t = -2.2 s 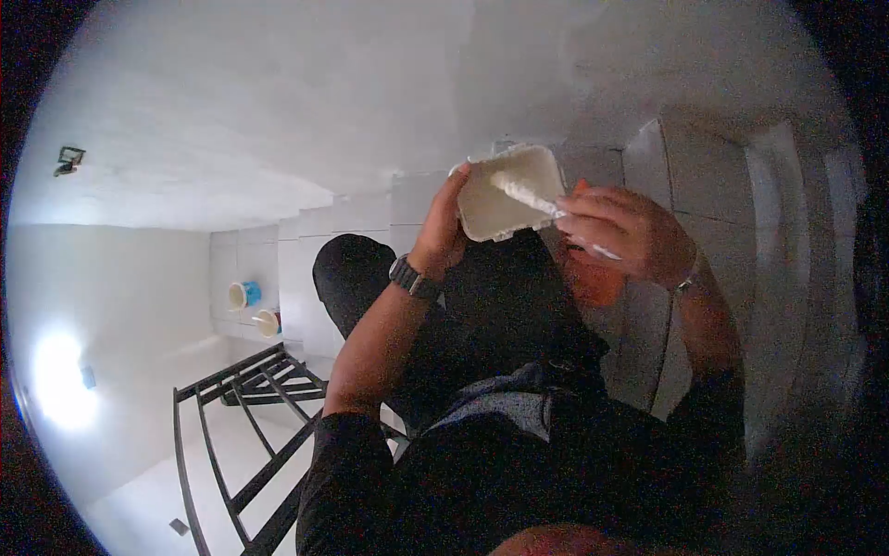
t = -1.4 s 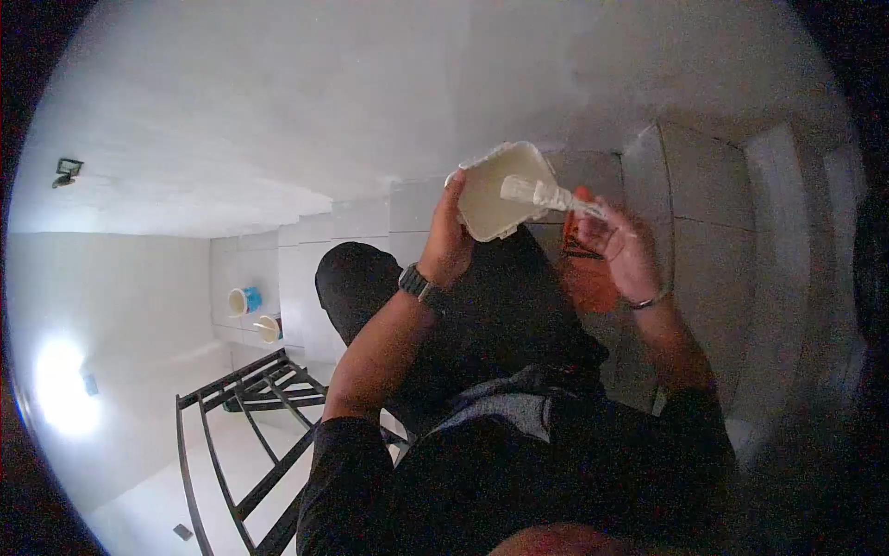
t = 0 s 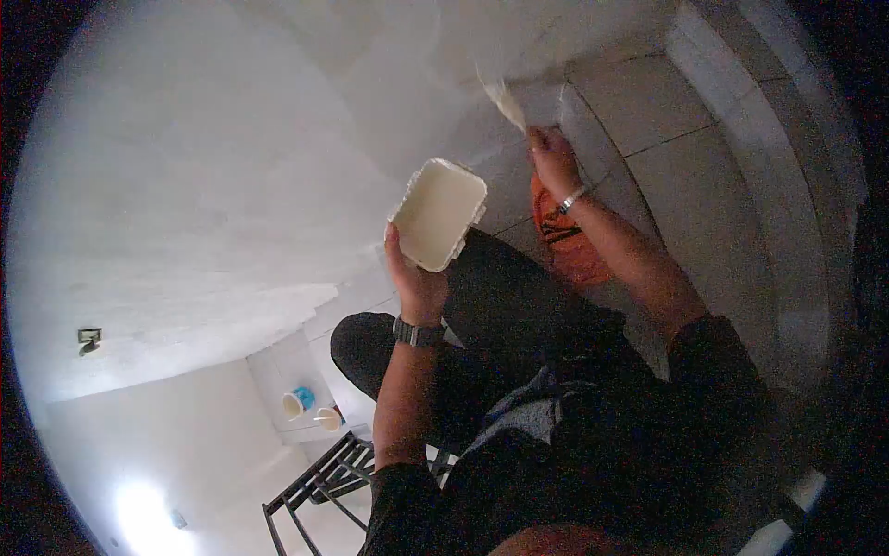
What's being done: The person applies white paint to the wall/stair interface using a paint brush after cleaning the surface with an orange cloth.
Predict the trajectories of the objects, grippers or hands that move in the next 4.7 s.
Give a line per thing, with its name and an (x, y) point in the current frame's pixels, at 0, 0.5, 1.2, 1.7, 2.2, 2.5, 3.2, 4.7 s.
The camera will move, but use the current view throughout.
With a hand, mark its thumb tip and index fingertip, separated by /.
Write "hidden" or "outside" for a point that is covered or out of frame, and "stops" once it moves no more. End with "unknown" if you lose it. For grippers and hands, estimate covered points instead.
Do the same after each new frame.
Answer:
white paint brush: (514, 113) (535, 16) (534, 22) (532, 128) (535, 22) (520, 128) (519, 116) (518, 76)
right hand: (528, 135)/(529, 136) (539, 48)/(536, 52) (547, 46)/(554, 50) (537, 135)/(544, 144) (548, 32)/(549, 54) (528, 146)/(534, 145) (527, 133)/(536, 135) (533, 100)/(538, 106)

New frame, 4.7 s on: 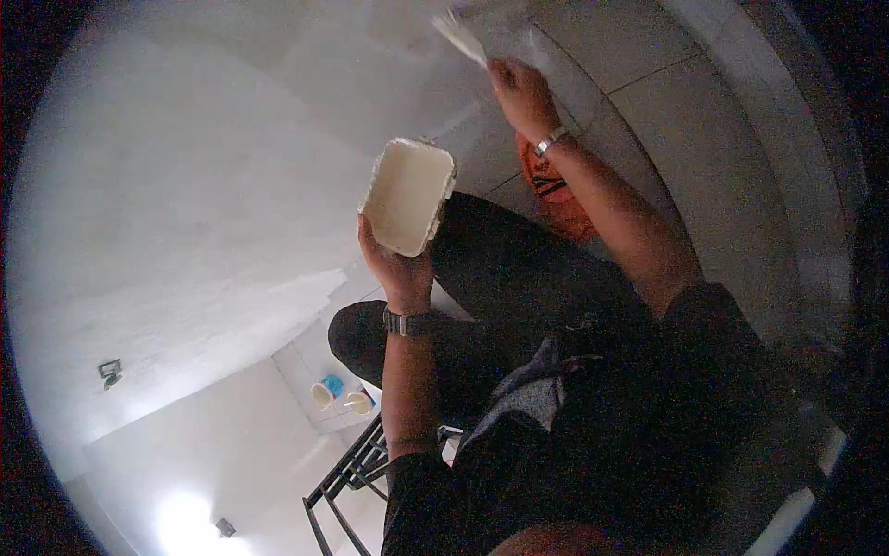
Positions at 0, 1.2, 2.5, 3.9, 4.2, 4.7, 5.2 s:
rectangular plastic paint container: (408, 196) (411, 195) (390, 202) (390, 193) (377, 200) stops
white paint brush: (471, 49) (498, 55) (401, 185) (414, 56) (428, 62) (438, 23) (480, 112)
left hand: (362, 219)/(388, 189) (365, 217)/(387, 187) (339, 216)/(376, 189) (351, 218)/(378, 187) (339, 230)/(364, 196) (332, 236)/(355, 198) (336, 232)/(356, 199)
right hand: (489, 70)/(497, 74) (510, 80)/(517, 86) (442, 165)/(403, 166) (434, 62)/(428, 73) (452, 76)/(444, 82) (453, 48)/(449, 46) (487, 118)/(495, 126)

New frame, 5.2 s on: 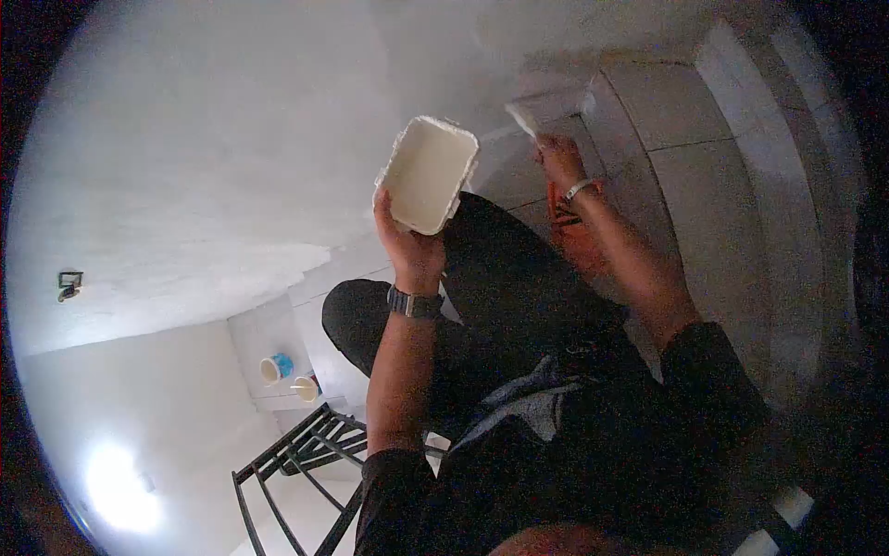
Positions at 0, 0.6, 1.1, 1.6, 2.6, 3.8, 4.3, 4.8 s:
white paint brush: (529, 126) (518, 46) (536, 32) (529, 127) (521, 74) (536, 120) (536, 124) (472, 156)
right hand: (535, 133)/(538, 143) (533, 78)/(536, 75) (538, 61)/(543, 51) (532, 135)/(537, 138) (540, 103)/(535, 101) (543, 129)/(547, 137) (541, 135)/(548, 140) (529, 153)/(507, 132)

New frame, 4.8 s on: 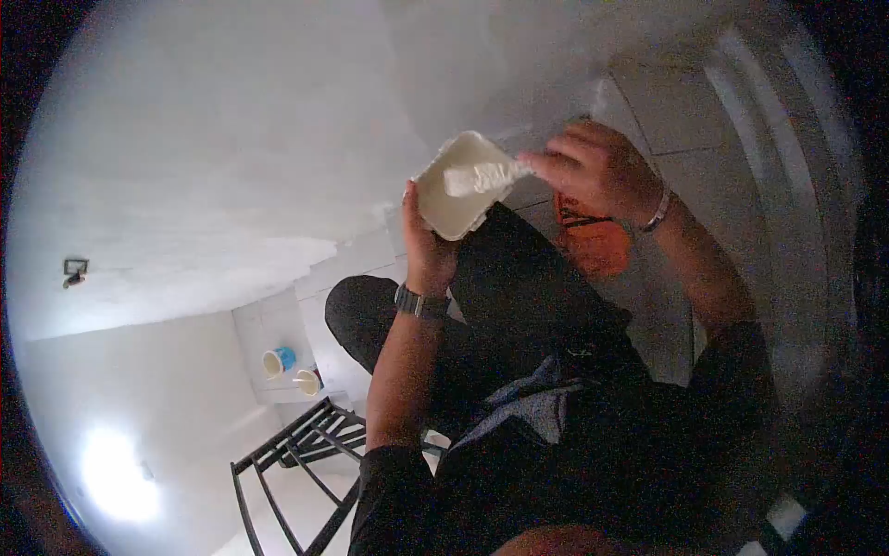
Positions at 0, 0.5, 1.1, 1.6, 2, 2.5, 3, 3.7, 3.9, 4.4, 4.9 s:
rectangular plastic paint container: (465, 185) (466, 186) (461, 178) (455, 182) (453, 186) (452, 185) (452, 184) (435, 186) stops
white paint brush: (500, 174) (496, 175) (532, 173) (546, 32) (536, 122) (564, 33) (547, 100) (540, 130) (554, 52) (542, 115) (539, 50)
left hand: (409, 186)/(447, 169) (411, 184)/(448, 169) (415, 187)/(450, 167) (407, 196)/(439, 174) (404, 202)/(436, 178) (403, 203)/(432, 175) (405, 205)/(435, 176) (384, 210)/(420, 177) (386, 211)/(419, 178) stops
right hand: (555, 173)/(535, 152) (542, 172)/(525, 155) (561, 177)/(538, 188) (563, 57)/(545, 54) (550, 135)/(544, 137) (568, 52)/(554, 59) (554, 121)/(556, 121) (547, 140)/(554, 145) (560, 81)/(559, 76) (548, 127)/(548, 140) (556, 82)/(554, 83)

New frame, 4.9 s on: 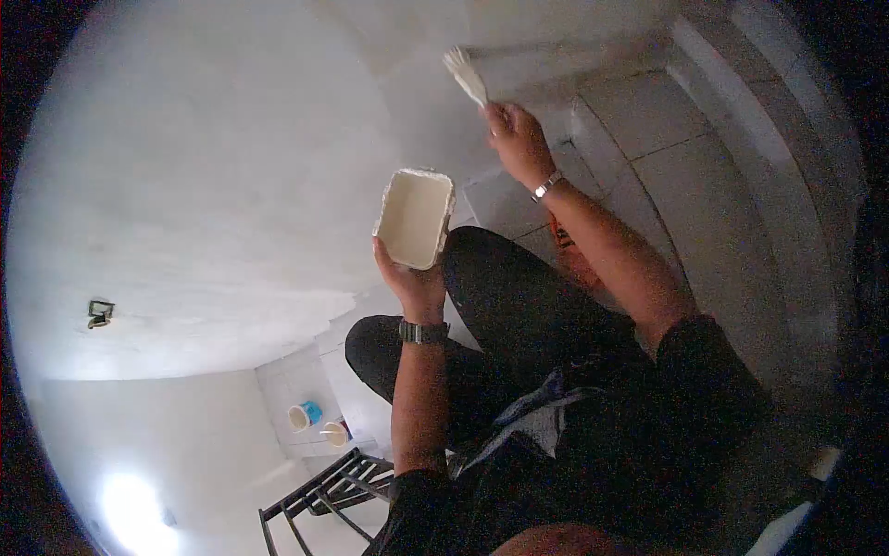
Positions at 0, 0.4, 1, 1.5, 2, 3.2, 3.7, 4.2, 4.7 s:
rectangular plastic paint container: (415, 218) (414, 221) (437, 220) (436, 219) (432, 211) stops
white paint brush: (474, 88) (493, 150) (453, 209) (448, 185) (477, 187) (499, 125) (472, 11) (481, 64) (477, 67)
left hand: (378, 240)/(401, 212) (373, 238)/(397, 214) (393, 228)/(422, 212) (392, 227)/(423, 208) (397, 224)/(423, 204) (398, 232)/(421, 204) stops
right hand: (491, 110)/(494, 111) (513, 174)/(516, 167) (497, 192)/(467, 188) (491, 177)/(471, 165) (510, 192)/(500, 210) (504, 125)/(497, 135) (484, 23)/(474, 33) (485, 59)/(481, 76) (484, 77)/(483, 89)

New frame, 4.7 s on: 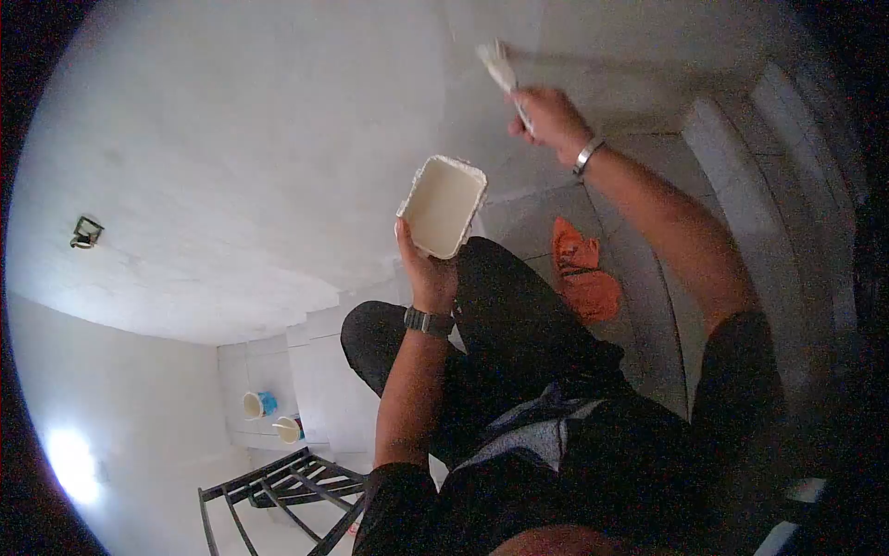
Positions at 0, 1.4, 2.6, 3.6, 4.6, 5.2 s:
white paint brush: (507, 83) hidden (546, 129) (522, 181) (463, 188) (492, 183)
right hand: (512, 93)/(507, 105) outside (552, 116)/(540, 132) (548, 207)/(544, 192) (497, 186)/(485, 179) (519, 188)/(500, 199)

